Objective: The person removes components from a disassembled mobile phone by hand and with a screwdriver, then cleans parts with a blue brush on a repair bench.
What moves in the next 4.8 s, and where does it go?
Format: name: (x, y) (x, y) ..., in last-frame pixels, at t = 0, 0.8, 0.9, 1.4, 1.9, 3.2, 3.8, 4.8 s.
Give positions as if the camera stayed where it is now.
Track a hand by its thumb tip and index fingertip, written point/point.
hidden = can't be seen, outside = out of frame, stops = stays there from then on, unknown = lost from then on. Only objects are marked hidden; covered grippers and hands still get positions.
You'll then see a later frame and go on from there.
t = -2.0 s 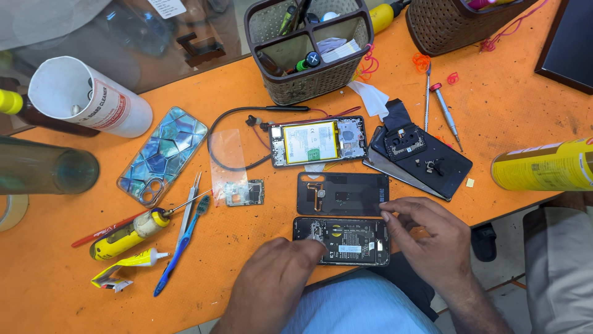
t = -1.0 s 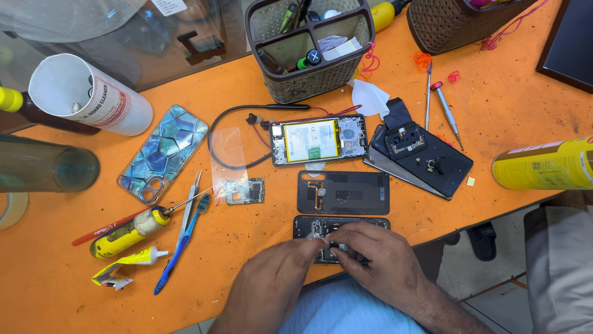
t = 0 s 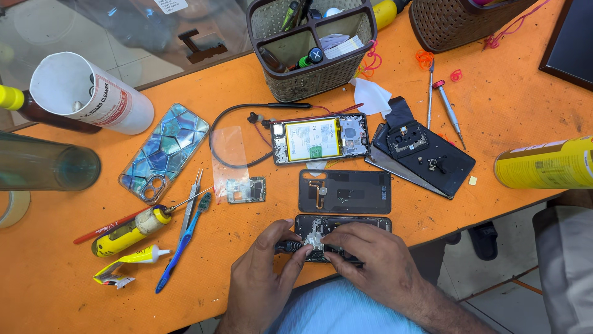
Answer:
black precision screwdriver: (290, 246) (282, 246) (285, 248) (296, 259) (307, 259) hidden hidden hidden
left hand: (306, 252)/(285, 220) (305, 251)/(272, 221) (306, 253)/(275, 222) (312, 265)/(289, 233) (321, 266)/(305, 232) (337, 289)/(349, 268) (329, 279)/(341, 256) (322, 281)/(338, 254)
right hand: (329, 262)/(328, 243) (346, 221)/(346, 213) (351, 209)/(350, 200) (358, 226)/(356, 215) (342, 251)/(341, 238) stops

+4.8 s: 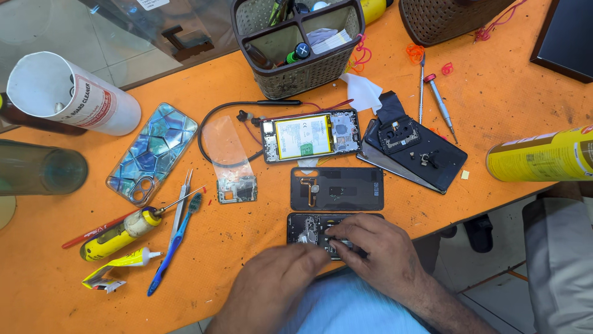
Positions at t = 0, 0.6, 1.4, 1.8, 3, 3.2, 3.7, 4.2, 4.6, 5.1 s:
black precision screwdriver: hidden (299, 252) (267, 259) (275, 261) hidden hidden hidden hidden hidden hidden
left hand: (314, 279)/(329, 251) (317, 258)/(297, 230) (288, 259)/(256, 236) (294, 262)/(267, 239) (300, 283)/(309, 261) (299, 296)/(310, 272) (303, 275)/(304, 257) (305, 267)/(295, 247) (297, 282)/(301, 260) (301, 292)/(313, 269)
right hand: (334, 248)/(334, 233) (337, 252)/(333, 236) (341, 202)/(339, 193) (339, 216)/(335, 204) (331, 245)/(333, 235) stops

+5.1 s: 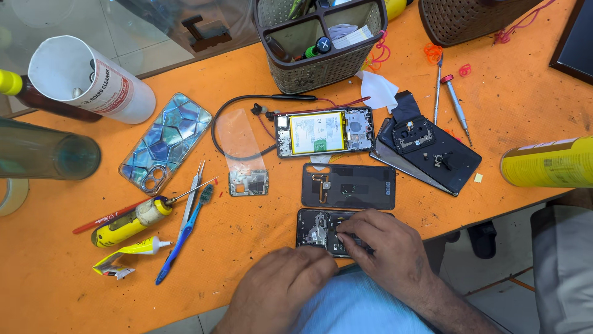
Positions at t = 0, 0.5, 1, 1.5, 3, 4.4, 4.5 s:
black precision screwdriver: hidden hidden hidden (292, 247) (267, 206) stops
left hand: (314, 287)/(327, 264) (316, 280)/(324, 258) (313, 263)/(307, 242) (311, 251)/(282, 226) (279, 228)/(275, 214) (295, 239)/(287, 224) (304, 248)/(288, 222)
right hand: (343, 241)/(344, 230) (343, 242)/(345, 231) (344, 242)/(345, 231) (331, 261)/(336, 243) (350, 266)/(335, 242) (340, 281)/(328, 254) (339, 279)/(327, 253)

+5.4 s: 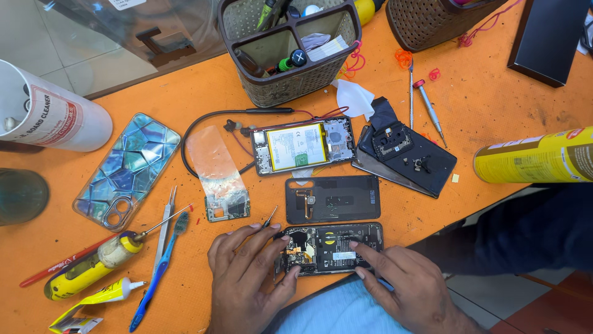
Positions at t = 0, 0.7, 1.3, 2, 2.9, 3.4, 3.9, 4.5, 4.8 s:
black motherboard cover plate: (283, 252) (274, 250) (277, 251) (243, 239) (292, 190) (286, 191) stops
opened phone with black battery: (334, 249) (335, 248) (334, 249) (332, 250) (324, 250) (317, 252) (321, 250) stops
left hand: (296, 272)/(284, 239) (272, 266)/(252, 243) (277, 265)/(260, 246) (236, 252)/(212, 243) (276, 203)/(266, 190) (257, 220)/(245, 216) (260, 219)/(249, 218) (259, 218)/(250, 214) (262, 217)/(255, 215)
right hand: (361, 274)/(356, 245) (372, 262)/(373, 237) (339, 281)/(343, 230) (340, 282)/(346, 228) (325, 254)/(323, 234) (317, 247)/(316, 239) (310, 240)/(311, 231) (342, 241)/(336, 225) (372, 228)/(369, 212)

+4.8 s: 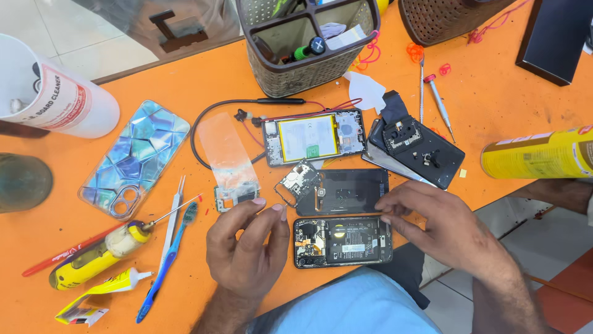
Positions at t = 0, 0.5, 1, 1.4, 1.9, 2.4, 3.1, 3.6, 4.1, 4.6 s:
left hand: (278, 210)/(273, 207) (283, 214)/(280, 209) (286, 215)/(283, 210) (288, 216)/(284, 211) (290, 217)/(287, 210) (281, 213)/(281, 209) (287, 213)/(283, 210) (287, 213)/(282, 210) (287, 214)/(283, 211) (284, 208)/(282, 204)
right hand: (385, 223)/(382, 207) (356, 251)/(354, 226) (349, 252)/(348, 235) (360, 237)/(348, 207) (404, 234)/(405, 221) (411, 237)/(412, 226) (337, 265)/(331, 254) (336, 260)/(325, 252) (357, 268)/(352, 255) (394, 257)/(393, 247)

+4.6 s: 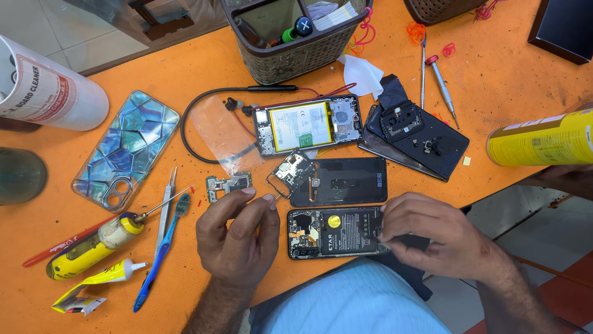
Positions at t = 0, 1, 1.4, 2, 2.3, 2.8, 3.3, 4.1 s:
opened phone with black battery: (337, 232) (337, 232) (337, 232) (337, 232) (337, 232) (337, 232) (337, 232) (354, 237)
left hand: (270, 200)/(266, 196) (333, 263)/(339, 251) (310, 263)/(309, 256) (223, 250)/(213, 242) (185, 246)/(172, 239) (180, 247)/(170, 237) (204, 252)/(196, 243) (188, 269)/(174, 264)
right hand: (388, 247)/(386, 237) (395, 239)/(393, 230) (397, 242)/(397, 231) (387, 249)/(384, 237) (372, 248)/(371, 229) (355, 285)/(342, 263) (379, 287)/(361, 264) (370, 253)/(365, 240)

